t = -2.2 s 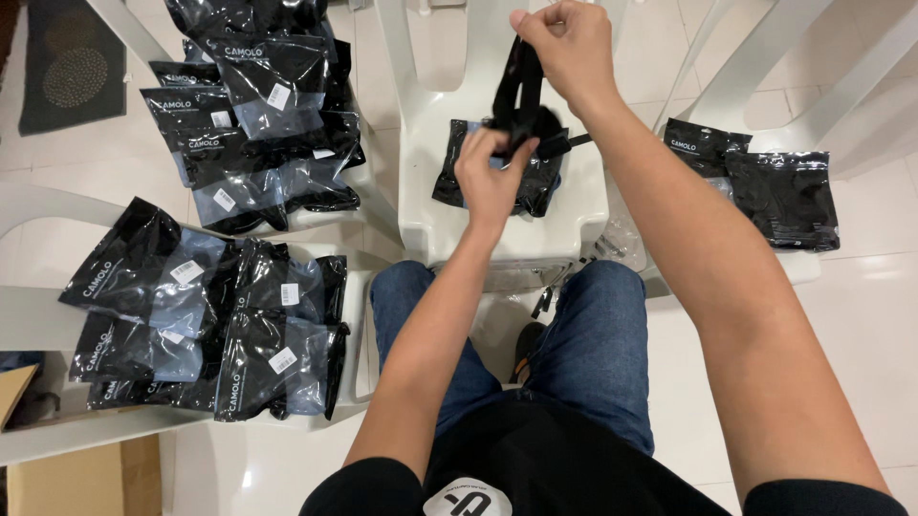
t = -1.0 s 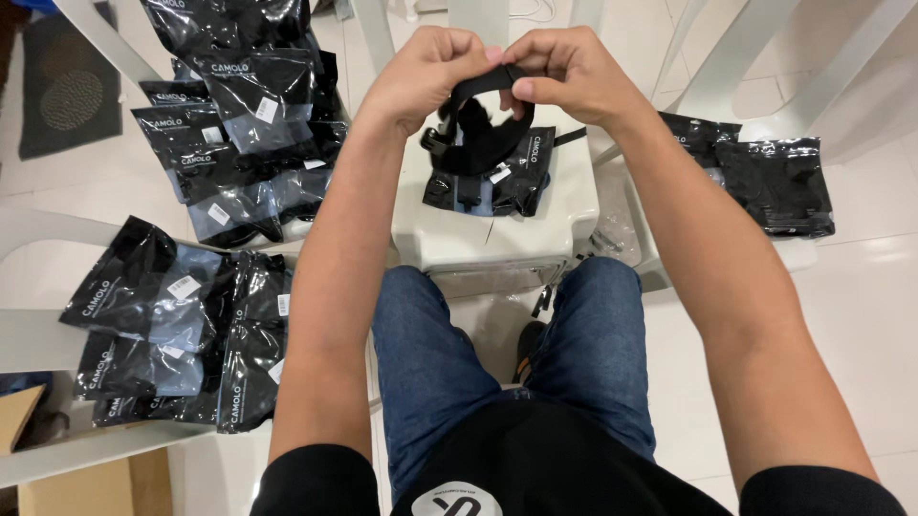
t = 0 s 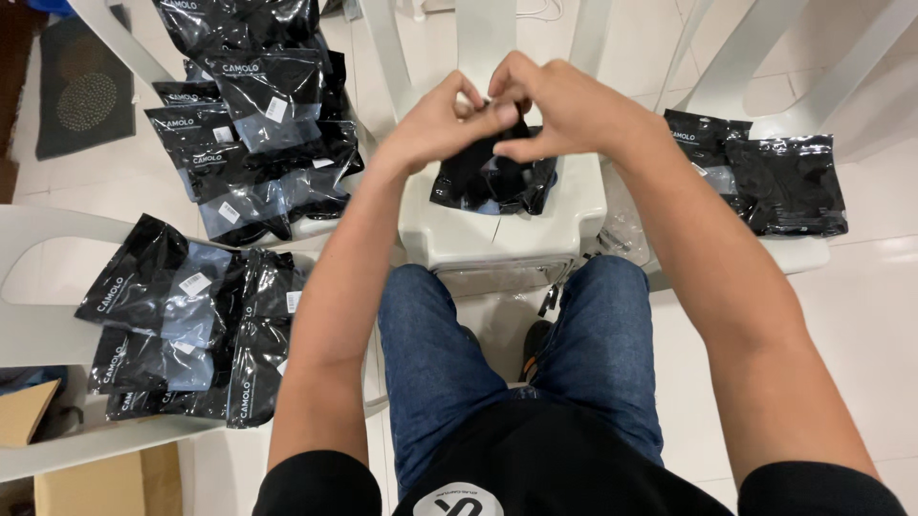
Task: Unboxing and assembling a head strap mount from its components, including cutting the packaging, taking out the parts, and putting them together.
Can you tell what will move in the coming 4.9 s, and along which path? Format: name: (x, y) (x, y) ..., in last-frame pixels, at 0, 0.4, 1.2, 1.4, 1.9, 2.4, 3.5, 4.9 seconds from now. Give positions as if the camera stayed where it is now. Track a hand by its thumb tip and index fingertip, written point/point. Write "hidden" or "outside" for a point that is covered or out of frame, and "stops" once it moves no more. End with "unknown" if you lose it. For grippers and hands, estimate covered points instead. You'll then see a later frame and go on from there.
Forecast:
black head strap: (485, 155) (496, 155) (500, 136) (488, 132) (487, 186) (503, 183) (487, 173) (494, 179)
left hand: (513, 114)/(478, 110) (515, 107)/(489, 124) (482, 116)/(476, 137) (452, 111)/(460, 131) (502, 112)/(501, 147) (499, 112)/(504, 151) (495, 118)/(501, 144) (484, 127)/(487, 164)
right hand: (498, 152)/(498, 94) (510, 168)/(527, 94) (534, 116)/(537, 119) (536, 117)/(548, 121) (522, 156)/(513, 105) (513, 157)/(502, 130) (488, 191)/(500, 166) (497, 180)/(491, 129)

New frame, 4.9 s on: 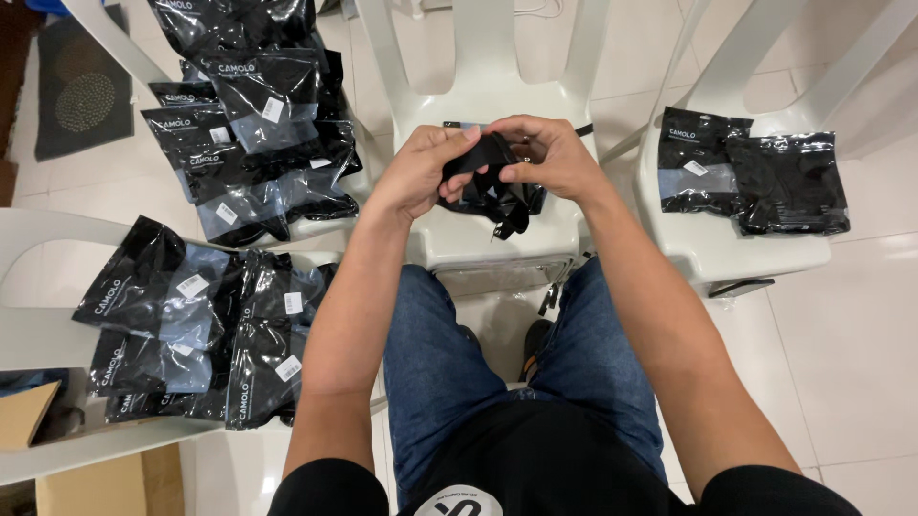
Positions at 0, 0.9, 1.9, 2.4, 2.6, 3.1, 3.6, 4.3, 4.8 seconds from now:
black head strap: (491, 179) (516, 154) (491, 127) (473, 113) (465, 104) (487, 136) (479, 133) (483, 134) (437, 141)
left hand: (480, 127)/(483, 164) (494, 133)/(497, 151) (492, 106)/(491, 62) (473, 73)/(469, 52) (437, 94)/(443, 71) (463, 107)/(441, 119) (437, 97)/(451, 117) (446, 170)/(439, 145) (378, 107)/(364, 109)
right hand: (494, 180)/(487, 128) (545, 124)/(532, 116) (522, 101)/(509, 55) (497, 128)/(510, 90) (504, 122)/(502, 109) (519, 115)/(514, 114) (522, 127)/(515, 127) (526, 115)/(542, 97) (487, 172)/(504, 168)

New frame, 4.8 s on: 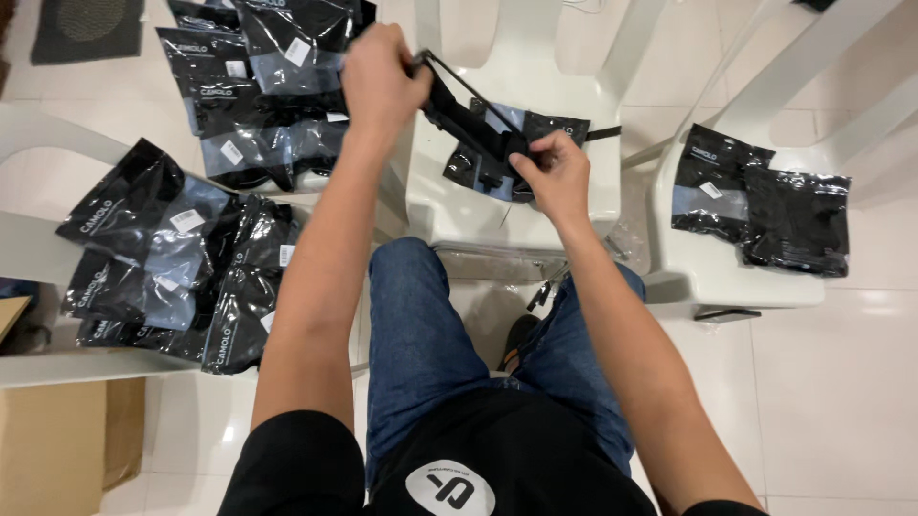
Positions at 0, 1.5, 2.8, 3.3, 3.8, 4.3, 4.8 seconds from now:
black head strap: (470, 115) (509, 144) (496, 111) (510, 85) (521, 69) (509, 123) (498, 117)
left hand: (417, 67)/(402, 66) (502, 156)/(482, 115) (422, 71)/(429, 32) unknown
right hand: (515, 155)/(533, 154) (533, 130)/(547, 116) (556, 149)/(577, 163) (494, 155)/(511, 155) (506, 185)/(524, 163) (525, 153)/(534, 143) (540, 125)/(538, 88)

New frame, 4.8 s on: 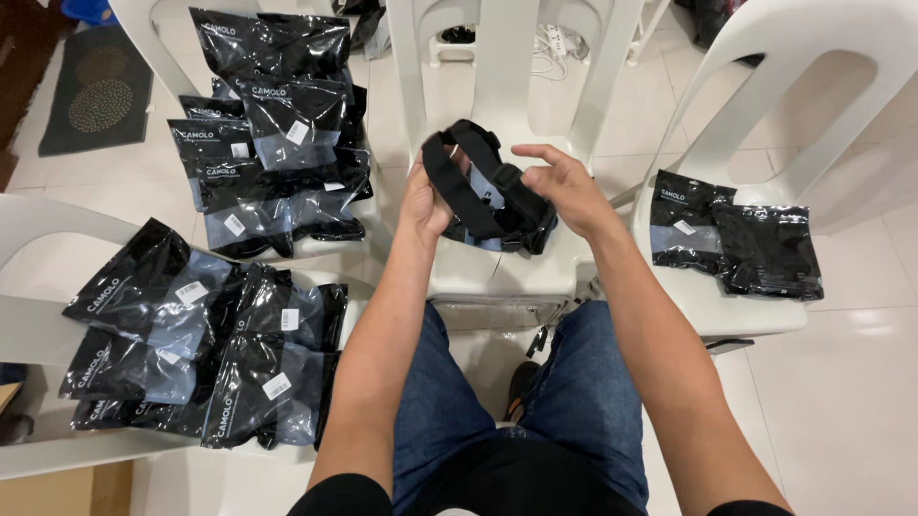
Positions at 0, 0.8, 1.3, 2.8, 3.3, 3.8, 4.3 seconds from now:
black head strap: (480, 179) (493, 180) (501, 163) (509, 182) (494, 191) (519, 202) (514, 206)
left hand: (446, 153)/(439, 142) (499, 148)/(494, 160) (453, 103)/(462, 112) (510, 148)/(486, 175) (508, 122)/(505, 149) (534, 140)/(524, 172) (525, 151)/(520, 179)
right hand: (519, 184)/(513, 153) (512, 151)/(499, 132) (528, 137)/(509, 123) (549, 163)/(545, 152) (511, 204)/(520, 167) (535, 173)/(530, 139) (532, 188)/(526, 151)

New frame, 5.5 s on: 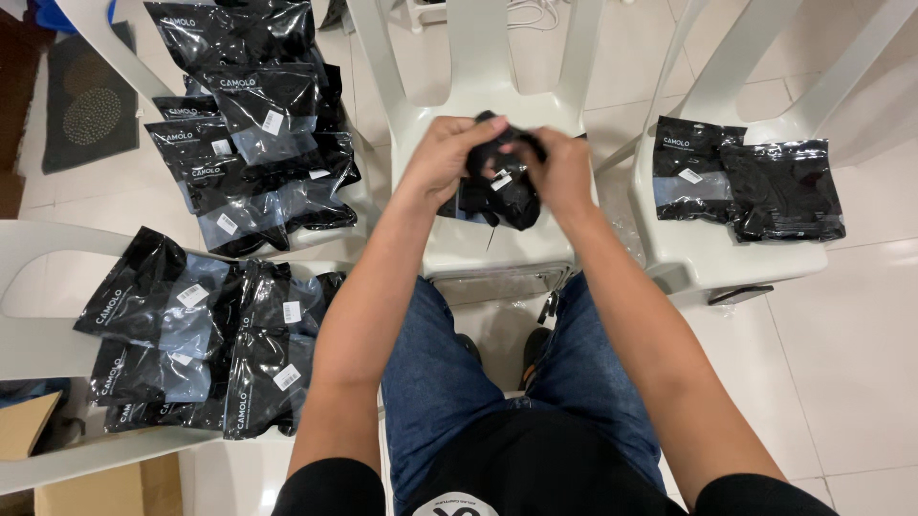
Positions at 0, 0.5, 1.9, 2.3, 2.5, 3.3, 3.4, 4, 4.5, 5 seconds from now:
black head strap: (505, 169) (497, 119) (423, 128) (428, 126) (431, 126) (448, 131) (453, 134) (428, 110) (436, 128) (444, 148)
black phone clamp: (469, 200) (469, 200) (485, 162) (486, 164) (488, 164) (500, 160) (502, 161) (513, 127) (522, 122) (526, 124)
left hand: (503, 118)/(500, 144) (457, 159)/(459, 174) (450, 148)/(443, 149) (448, 151)/(441, 166) (450, 148)/(442, 166) (467, 151)/(460, 172) (472, 152)/(469, 173) (457, 132)/(450, 141) (465, 153)/(451, 135) (465, 168)/(458, 149)
right hand: (519, 144)/(526, 138) (516, 115)/(519, 96) (468, 161)/(476, 136) (468, 161)/(473, 139) (469, 161)/(474, 139) (482, 166)/(497, 136) (485, 169)/(499, 137) (499, 141)/(521, 95) (523, 124)/(524, 88) (523, 130)/(526, 92)

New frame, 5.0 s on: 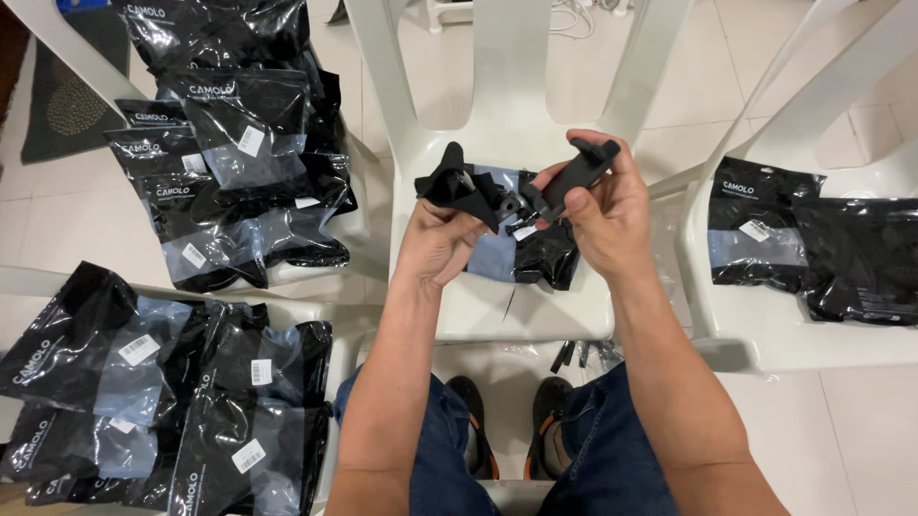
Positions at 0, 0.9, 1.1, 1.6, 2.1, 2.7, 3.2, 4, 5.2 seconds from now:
black head strap: (459, 189) (459, 187) (461, 188) (458, 193) (440, 197) (438, 191) (435, 200) (400, 199) (471, 190)
black phone clamp: (572, 178) (568, 182) (568, 182) (537, 141) (483, 119) (479, 117) (495, 129) (490, 129) (558, 147)
black thumbscrew: (519, 225) (519, 225) (519, 225) (519, 225) (511, 231) (538, 202) (523, 211) (506, 211) (579, 186)
left hand: (484, 214)/(476, 192) (481, 220)/(481, 198) (485, 220)/(485, 197) (482, 210)/(474, 177) (466, 206)/(451, 176) (462, 197)/(441, 176) (463, 207)/(447, 183) (432, 198)/(454, 190) (490, 214)/(490, 204)
right hand: (570, 191)/(576, 135) (558, 202)/(562, 141) (561, 198)/(562, 140) (547, 184)/(537, 172) (511, 239)/(514, 225) (527, 208)/(550, 194) (518, 210)/(530, 211) (504, 217)/(500, 202) (591, 193)/(563, 144)

